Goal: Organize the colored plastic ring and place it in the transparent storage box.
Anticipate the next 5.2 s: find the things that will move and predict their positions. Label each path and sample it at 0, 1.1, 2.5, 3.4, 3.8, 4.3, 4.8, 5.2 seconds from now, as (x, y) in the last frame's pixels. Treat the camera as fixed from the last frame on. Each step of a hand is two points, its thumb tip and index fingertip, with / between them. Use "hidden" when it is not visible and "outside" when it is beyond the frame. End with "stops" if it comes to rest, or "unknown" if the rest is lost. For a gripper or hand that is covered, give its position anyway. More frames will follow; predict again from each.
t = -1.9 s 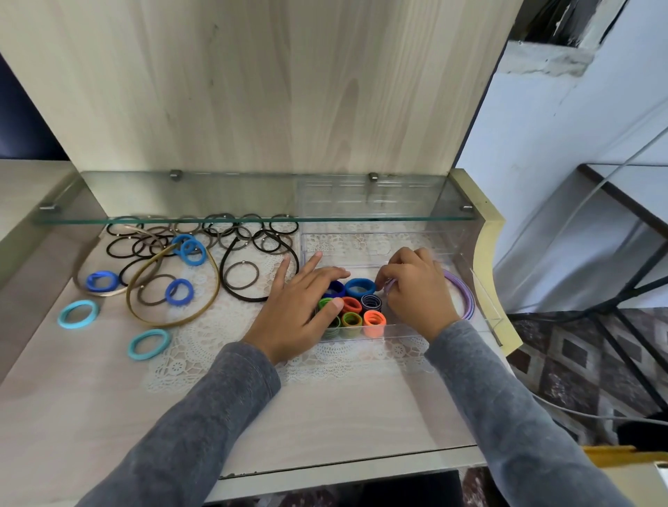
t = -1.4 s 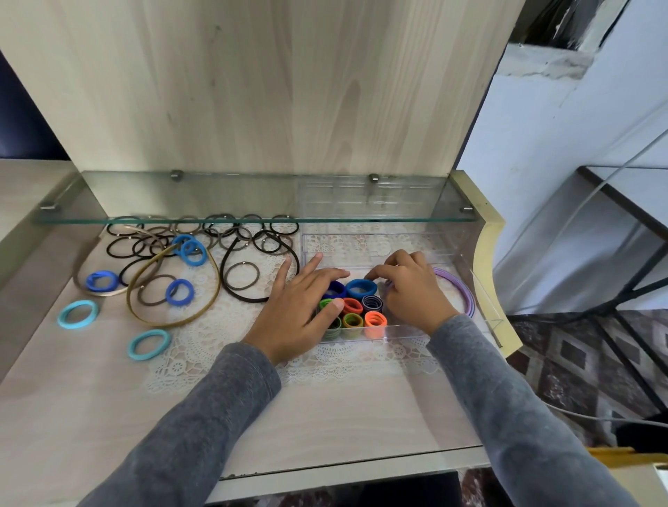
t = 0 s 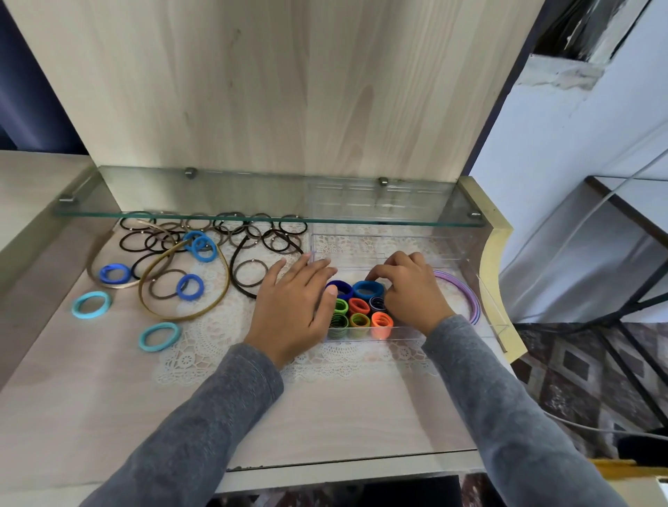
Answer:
left hand: (328, 284)/(332, 270) (344, 320)/(361, 303) (344, 317)/(354, 294) (382, 313)/(372, 311) (378, 306)/(376, 305) (341, 279)/(353, 279) (331, 269)/(334, 278) (331, 273)/(330, 281)
right hand: (393, 285)/(366, 273) (403, 296)/(376, 298) (398, 295)/(386, 303) (395, 295)/(385, 304) (402, 294)/(388, 306) (404, 294)/(386, 303) (396, 284)/(372, 272) (390, 285)/(369, 275)

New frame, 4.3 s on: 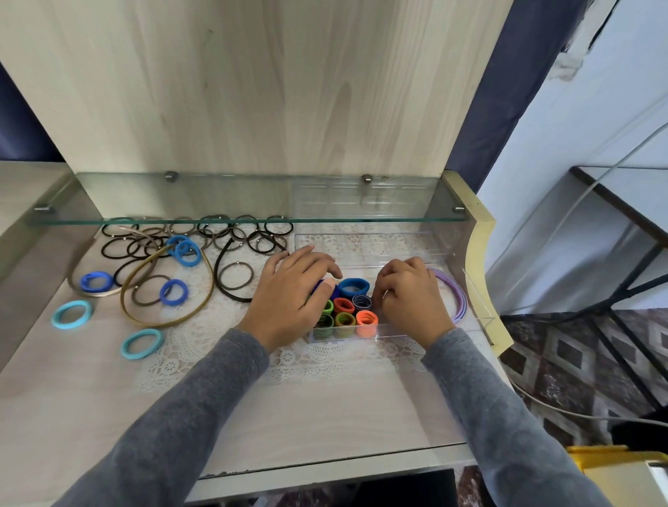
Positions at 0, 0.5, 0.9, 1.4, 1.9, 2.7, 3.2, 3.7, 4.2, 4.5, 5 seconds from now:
dark blue plastic ring: (97, 281) (97, 281) (97, 281) (97, 281) (97, 281) (97, 281) (97, 281) (104, 285) (97, 280) (96, 276) (110, 274)
dark blue plastic ring: (174, 292) (174, 292) (174, 292) (174, 292) (174, 292) (174, 292) (177, 296) (189, 290) (199, 290) (201, 290) (214, 292)
left hand: (325, 278)/(338, 278) (315, 269)/(320, 278) (316, 272)/(316, 281) (272, 286)/(281, 271) (190, 300)/(195, 282) (105, 301)/(95, 285) (104, 300)/(101, 290) (99, 299)/(103, 291) (100, 297)/(91, 283) (106, 293)/(92, 276) (113, 290)/(105, 283)
right hand: (391, 290)/(374, 301) (383, 281)/(359, 269) (377, 282)/(356, 273) (367, 272)/(355, 254) (261, 283)/(256, 268) (181, 307)/(183, 293) (182, 302)/(188, 300) (184, 299)/(199, 294) (195, 299)/(210, 293) (196, 301)/(211, 293) (217, 300)/(223, 294)

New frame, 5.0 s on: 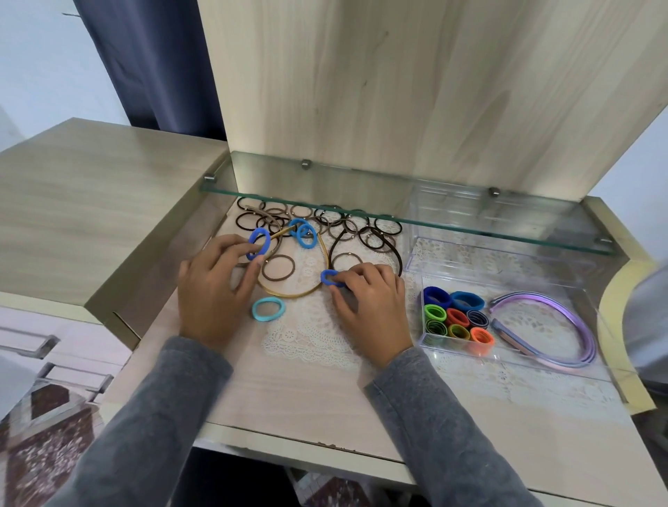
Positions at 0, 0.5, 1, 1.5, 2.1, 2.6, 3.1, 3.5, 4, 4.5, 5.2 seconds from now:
dark blue plastic ring: (259, 243) (309, 305) (315, 321) stops
dark blue plastic ring: (333, 277) (341, 274) (337, 282) (318, 308) (313, 317) stops
turquoise plastic ring: (268, 308) (268, 308) (268, 307) (268, 306) (271, 305) (272, 303) (285, 298) (304, 308) (314, 314) stops
left hand: (256, 257)/(250, 249) (301, 316)/(301, 310) (306, 333)/(309, 322) (269, 304)/(270, 295) (270, 318)/(267, 309) (276, 319)/(266, 309) (279, 311)/(280, 304) (301, 320)/(299, 309) (308, 323)/(317, 296) (310, 324)/(318, 295) (279, 304)/(280, 269)
right hand: (337, 285)/(338, 280) (347, 284)/(346, 278) (343, 292)/(339, 286) (328, 315)/(323, 309) (324, 322)/(319, 316) (346, 302)/(337, 292) (355, 295)/(348, 285) (354, 296)/(348, 284) (353, 296)/(348, 286) (354, 297)/(348, 286) (341, 324)/(319, 309)

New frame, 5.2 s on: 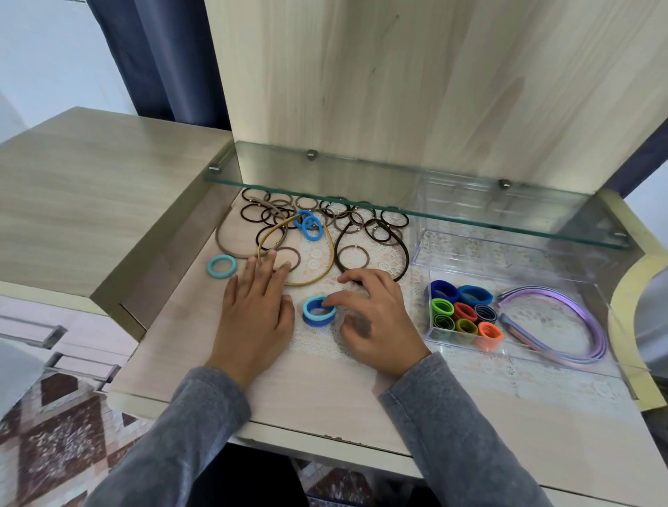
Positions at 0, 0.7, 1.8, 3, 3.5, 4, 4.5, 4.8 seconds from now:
dark blue plastic ring: (318, 317) (318, 317) (341, 318) (451, 272) (446, 278) stops
dark blue plastic ring: (318, 313) (318, 313) (341, 315) (451, 268) (446, 274) stops
turquoise plastic ring: (318, 307) (320, 308) (342, 310) (456, 262) (450, 269) (450, 270) (443, 270) (436, 272)
left hand: (284, 297)/(285, 262) (287, 291)/(288, 258) (315, 322)/(346, 281) (422, 278)/(449, 237) (428, 292)/(454, 259) (422, 283)/(442, 258) (421, 280)/(435, 276) (423, 280)/(435, 276)
right hand: (347, 317)/(325, 302) (342, 321)/(326, 311) (356, 319)/(353, 314) (463, 268)/(451, 259) (457, 264)/(447, 256) (469, 261)/(449, 260) (443, 262)/(432, 260) (469, 253)/(449, 254)

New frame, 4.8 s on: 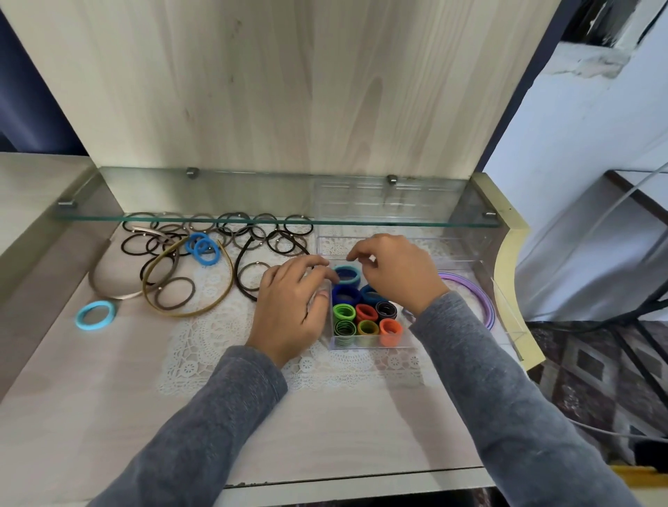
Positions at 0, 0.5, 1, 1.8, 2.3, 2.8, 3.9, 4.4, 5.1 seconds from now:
left hand: (320, 289)/(335, 281) (315, 286)/(327, 272) (328, 291)/(336, 274) (321, 287)/(332, 267) (319, 287)/(329, 267) (319, 287)/(329, 268) (246, 300)/(246, 277) (211, 296)/(204, 268) (202, 279)/(198, 258)
right hand: (363, 253)/(346, 256) (376, 274)/(370, 266) (368, 272)/(363, 264) (367, 273)/(364, 266) (411, 279)/(389, 268) (406, 287)/(388, 281) (325, 275)/(321, 260) (250, 302)/(251, 271) (252, 295)/(264, 263)

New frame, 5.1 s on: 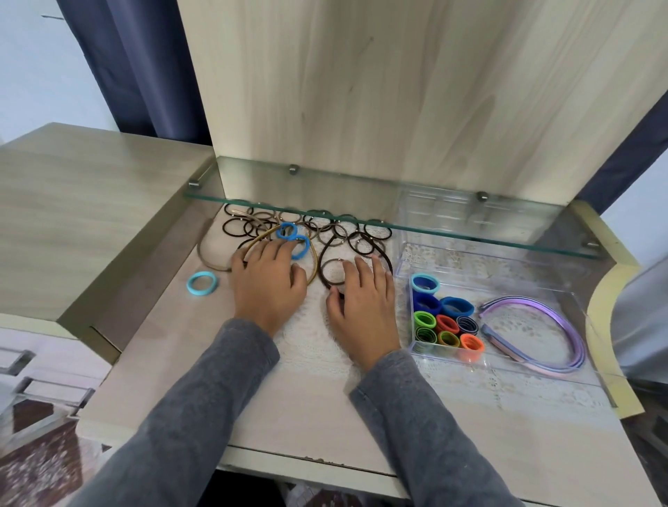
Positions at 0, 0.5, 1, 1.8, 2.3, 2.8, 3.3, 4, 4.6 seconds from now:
turquoise plastic ring: (201, 283) (201, 283) (201, 283) (201, 283) (202, 284) (205, 288) (209, 289) (229, 281) (262, 303)
sky blue plastic ring: (297, 247) (282, 271) (261, 311) stops
sky blue plastic ring: (287, 231) (287, 231) (287, 231) (284, 231) (293, 232) (282, 273) (260, 307) stops
left hand: (292, 266)/(287, 246) (272, 281)/(274, 277) (252, 322)/(255, 311) (234, 304)/(237, 286) (203, 302)/(201, 291) (202, 305)/(203, 296) (205, 304)/(204, 297) (223, 296)/(221, 287) (258, 316)/(256, 309)
right hand: (335, 288)/(347, 261) (337, 289)/(348, 261) (324, 275)/(331, 256) (280, 237)/(290, 229) (300, 238)/(305, 233) (290, 282)/(286, 278) (276, 310)/(271, 305) (294, 297)/(280, 289) (317, 282)/(308, 273)

